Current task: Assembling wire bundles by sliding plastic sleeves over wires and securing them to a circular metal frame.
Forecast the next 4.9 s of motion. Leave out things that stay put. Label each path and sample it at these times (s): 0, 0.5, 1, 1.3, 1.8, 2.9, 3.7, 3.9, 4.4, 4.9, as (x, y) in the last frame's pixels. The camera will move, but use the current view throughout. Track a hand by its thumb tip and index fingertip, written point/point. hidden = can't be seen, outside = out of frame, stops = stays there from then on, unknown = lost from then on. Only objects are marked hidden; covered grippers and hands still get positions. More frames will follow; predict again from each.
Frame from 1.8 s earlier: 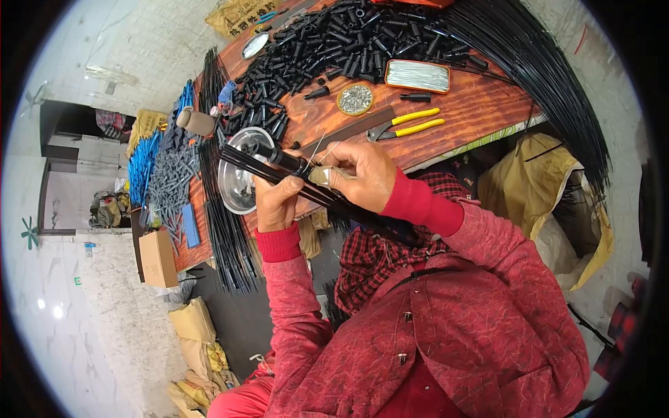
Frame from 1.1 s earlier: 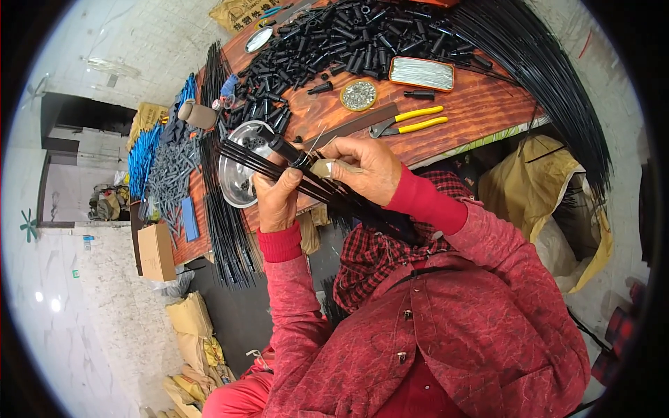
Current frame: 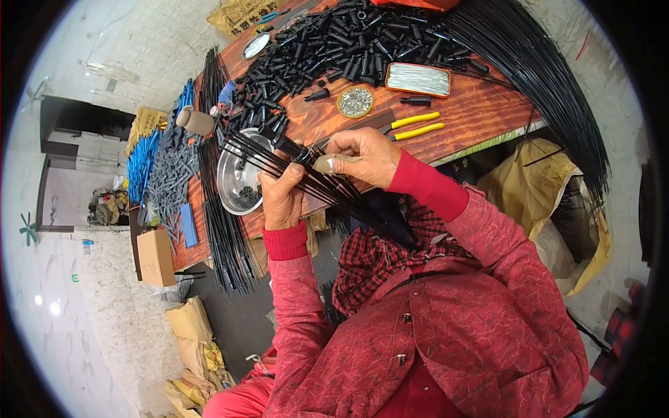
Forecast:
left hand: (299, 164)/(295, 143) (294, 163)/(290, 141) (294, 159)/(293, 138) (294, 156)/(293, 140) (294, 159)/(291, 142) (294, 154)/(292, 133) (296, 150)/(294, 135) (294, 154)/(293, 136) (297, 155)/(292, 141) (291, 163)/(287, 145)
right hand: (324, 166)/(326, 164) (323, 166)/(328, 160) (321, 165)/(326, 157) (324, 163)/(326, 157) (322, 164)/(324, 158) (322, 160)/(327, 153) (321, 155)/(328, 149) (319, 157)/(326, 152) (320, 158)/(325, 154) (316, 165)/(322, 160)

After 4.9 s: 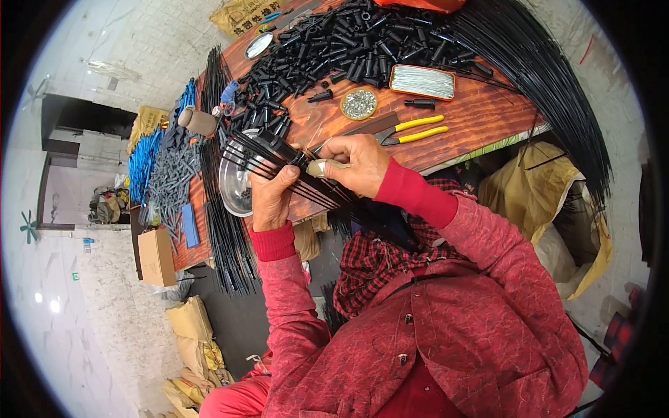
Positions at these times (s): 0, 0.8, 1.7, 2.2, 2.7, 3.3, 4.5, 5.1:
left hand: (295, 166)/(291, 147) (299, 173)/(296, 148) (302, 166)/(290, 137) (307, 168)/(298, 149) (305, 167)/(299, 145) (304, 163)/(298, 140) (304, 167)/(300, 144) (312, 164)/(307, 140)
right hand: (320, 168)/(325, 163) (321, 178)/(328, 173) (325, 180)/(332, 173) (323, 175)/(329, 163) (321, 179)/(331, 170) (328, 176)/(338, 164) (328, 170)/(320, 161) (335, 163)/(329, 151)

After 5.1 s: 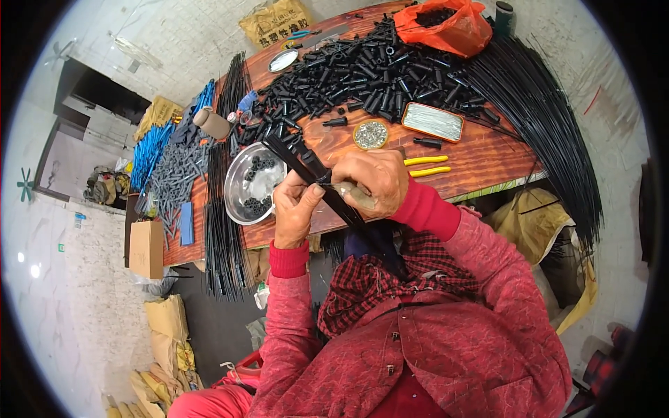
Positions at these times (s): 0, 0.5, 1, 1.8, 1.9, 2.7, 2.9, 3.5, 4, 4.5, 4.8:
right hand: (345, 188)/(341, 176) (349, 190)/(348, 175) (348, 188)/(347, 186) (345, 190)/(347, 186) (345, 190)/(347, 186) (338, 196)/(343, 191) (335, 197)/(343, 195) (341, 200)/(348, 194) (342, 196)/(346, 188) (343, 194)/(338, 178) (343, 195)/(337, 178)

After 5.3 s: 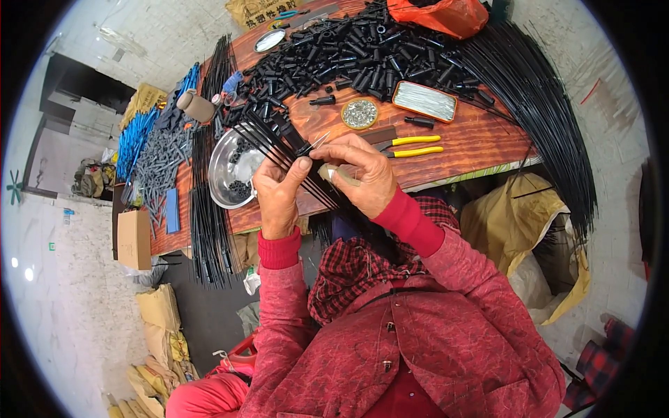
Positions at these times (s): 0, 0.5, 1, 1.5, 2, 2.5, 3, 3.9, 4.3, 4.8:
black wire rib bundle with plastic hub: (315, 177) (315, 183) (313, 189) (308, 187) (306, 187) (307, 188) (310, 190) stops
left hand: (307, 158)/(302, 142) (310, 166)/(302, 145) (309, 173)/(301, 147) (306, 172)/(298, 146) (300, 168)/(293, 146) (306, 173)/(294, 148) (315, 173)/(301, 152) (317, 173)/(302, 149) (312, 175)/(299, 148) (315, 180)/(305, 153)
right hand: (333, 172)/(318, 154) (331, 176)/(318, 159) (324, 182)/(329, 167) (322, 183)/(327, 175) (323, 182)/(325, 171) (325, 182)/(328, 168) (323, 185)/(326, 179) (329, 161)/(333, 154) (330, 175)/(333, 165) (325, 187)/(327, 178)

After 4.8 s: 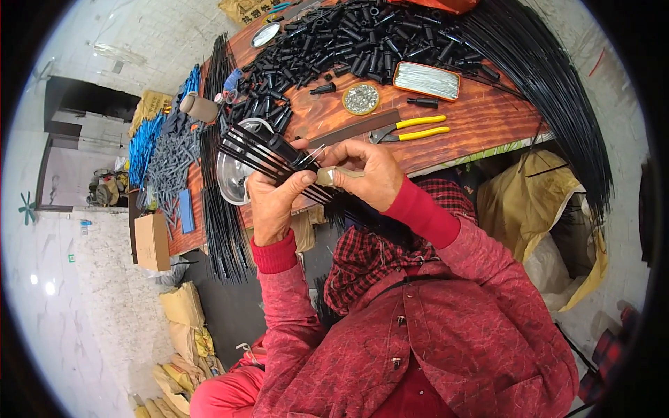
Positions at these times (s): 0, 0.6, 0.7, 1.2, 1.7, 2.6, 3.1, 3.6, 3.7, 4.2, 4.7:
black wire rib bundle with plastic hub: (315, 183) (317, 187) (317, 186) (308, 185) (310, 188) (317, 190) (324, 187) (326, 181) (327, 185) (318, 185) (308, 211)
left hand: (314, 172)/(303, 146) (319, 172)/(306, 145) (316, 172)/(305, 145) (303, 173)/(288, 142) (312, 176)/(300, 149) (316, 182)/(303, 149) (323, 179)/(312, 151) (335, 178)/(328, 154) (337, 181)/(329, 153) (332, 179)/(323, 152) (307, 205)/(300, 184)
right hand: (327, 177)/(329, 168) (329, 178)/(332, 173) (329, 178)/(333, 173) (324, 186)/(329, 169) (332, 192)/(322, 170) (355, 181)/(337, 164) (353, 173)/(338, 162) (364, 186)/(347, 171) (363, 180)/(349, 164) (357, 186)/(349, 175) (402, 153)/(397, 143)

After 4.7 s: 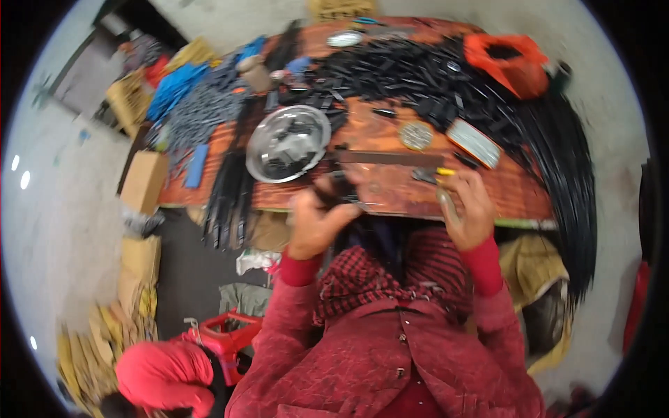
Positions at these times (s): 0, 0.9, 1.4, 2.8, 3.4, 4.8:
black wire rib bundle with plastic hub: (353, 212) (356, 219) (349, 214) (365, 236) (368, 226) (330, 195)
yellow-handled pliers: (439, 177) (438, 182) (464, 186) (448, 233) (445, 221) (386, 199)
left hand: (357, 206)/(355, 184) (357, 209)/(355, 188) (365, 212)/(365, 181) (381, 236)/(381, 202) (384, 222)/(380, 192) (345, 205)/(329, 180)
right hand: (447, 195)/(448, 185) (444, 190)/(450, 179) (462, 178)/(455, 190) (444, 264)/(476, 254) (445, 249)/(471, 235) (391, 221)/(402, 213)

